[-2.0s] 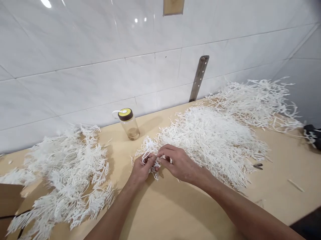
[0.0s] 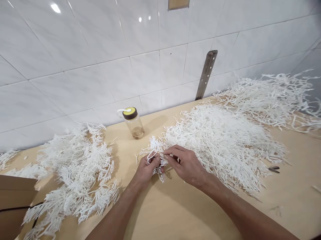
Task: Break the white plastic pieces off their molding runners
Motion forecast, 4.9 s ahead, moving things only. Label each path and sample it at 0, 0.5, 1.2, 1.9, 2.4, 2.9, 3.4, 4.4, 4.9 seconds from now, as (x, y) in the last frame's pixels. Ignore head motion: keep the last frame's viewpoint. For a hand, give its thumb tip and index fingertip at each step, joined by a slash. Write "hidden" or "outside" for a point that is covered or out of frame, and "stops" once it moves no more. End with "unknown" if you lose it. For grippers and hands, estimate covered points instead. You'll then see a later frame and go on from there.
right hand: (168, 155)/(163, 156) (167, 157)/(165, 160) (179, 145)/(178, 147) (164, 157)/(162, 159) (164, 158)/(165, 161) (174, 144)/(175, 144) (166, 158)/(162, 161) (164, 156)/(165, 160) (165, 157)/(165, 162)

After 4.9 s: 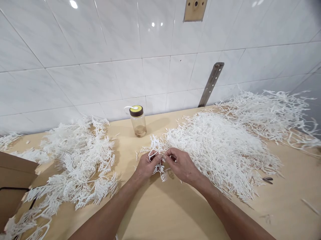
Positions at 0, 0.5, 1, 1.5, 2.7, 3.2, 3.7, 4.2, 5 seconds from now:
right hand: (165, 156)/(165, 160) (167, 158)/(166, 162) (166, 154)/(166, 159) (167, 155)/(166, 159) (173, 151)/(173, 153) (166, 158)/(163, 159) (167, 158)/(165, 161) (167, 159)/(169, 161) (172, 153)/(170, 155)

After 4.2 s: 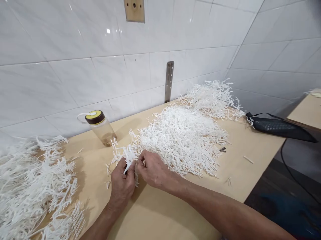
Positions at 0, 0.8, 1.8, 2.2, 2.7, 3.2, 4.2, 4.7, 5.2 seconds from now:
white plastic branched runner: (128, 160) (128, 161) (127, 162) (128, 161) (130, 161) (132, 162) (133, 160) (136, 163) (132, 164)
left hand: (134, 163)/(131, 171) (133, 159)/(130, 171) (133, 160)/(129, 171) (132, 158)/(134, 166) (131, 159)/(135, 156) (134, 160)/(136, 155) (136, 165)/(132, 163) (135, 162)/(135, 164) (131, 158)/(131, 163)
right hand: (141, 163)/(142, 165) (143, 155)/(141, 158) (148, 156)/(148, 159) (148, 147)/(151, 153) (144, 156)/(141, 158) (139, 158)/(136, 159) (141, 158)/(143, 160) (142, 158)/(145, 160) (144, 157)/(147, 161)

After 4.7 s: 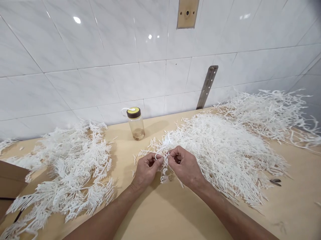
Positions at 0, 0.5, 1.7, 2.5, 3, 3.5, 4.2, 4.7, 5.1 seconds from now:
white plastic branched runner: (162, 160) (160, 160) (159, 160) (160, 164) stops
left hand: (163, 159)/(161, 161) (161, 154)/(159, 159) (164, 158)/(161, 162) (165, 159)/(159, 168) (163, 159)/(159, 168) (163, 159)/(161, 164) (165, 161)/(159, 168) (162, 158)/(159, 165) (163, 161)/(163, 165)
right hand: (169, 158)/(172, 160) (172, 157)/(174, 161) (168, 159)/(166, 160) (168, 157)/(167, 160) (181, 148)/(180, 152) (168, 157)/(164, 159) (168, 157)/(167, 163) (179, 152)/(176, 151) (167, 160)/(165, 163)

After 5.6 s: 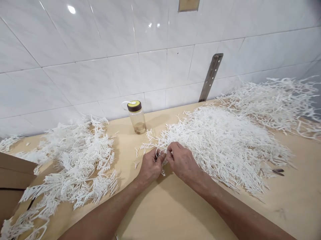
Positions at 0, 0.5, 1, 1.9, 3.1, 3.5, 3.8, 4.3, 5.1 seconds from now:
white plastic branched runner: (160, 157) (159, 156) (162, 156) (162, 157) (158, 155) (160, 155) (161, 156) (161, 158) (154, 152)
left hand: (166, 154)/(162, 162) (165, 151)/(163, 155) (166, 152)/(165, 156) (166, 151)/(162, 159) (163, 149)/(161, 156) (165, 150)/(162, 154) (166, 151)/(165, 154) (167, 152)/(164, 157) (163, 149)/(159, 154)
right hand: (172, 149)/(170, 153) (174, 146)/(173, 149) (169, 152)/(167, 154) (170, 153)/(169, 158) (172, 154)/(172, 155) (175, 149)/(174, 151) (168, 155)/(168, 157) (168, 156)/(168, 158) (166, 171)/(166, 175)

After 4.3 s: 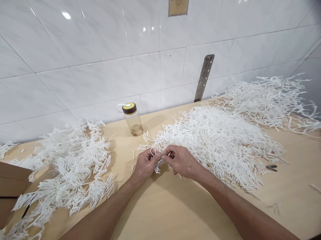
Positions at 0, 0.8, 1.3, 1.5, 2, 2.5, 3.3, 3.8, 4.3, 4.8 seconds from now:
white plastic branched runner: (157, 159) (150, 154) (155, 155) (156, 157) (155, 158) (151, 152) (153, 155) (156, 153) stops
left hand: (162, 152)/(160, 158) (158, 150)/(155, 155) (161, 151)/(157, 153) (162, 153)/(159, 154) (161, 154)/(159, 157) (158, 147)/(157, 153) (158, 150)/(159, 149) (161, 152)/(161, 148) (163, 153)/(159, 155) (165, 154)/(157, 156)
right hand: (163, 157)/(164, 158) (161, 172)/(162, 175) (168, 153)/(167, 158) (164, 155)/(165, 160) (165, 156)/(166, 159) (176, 144)/(176, 145) (161, 158)/(160, 161) (163, 156)/(161, 156) (166, 154)/(164, 157) (167, 153)/(164, 157)

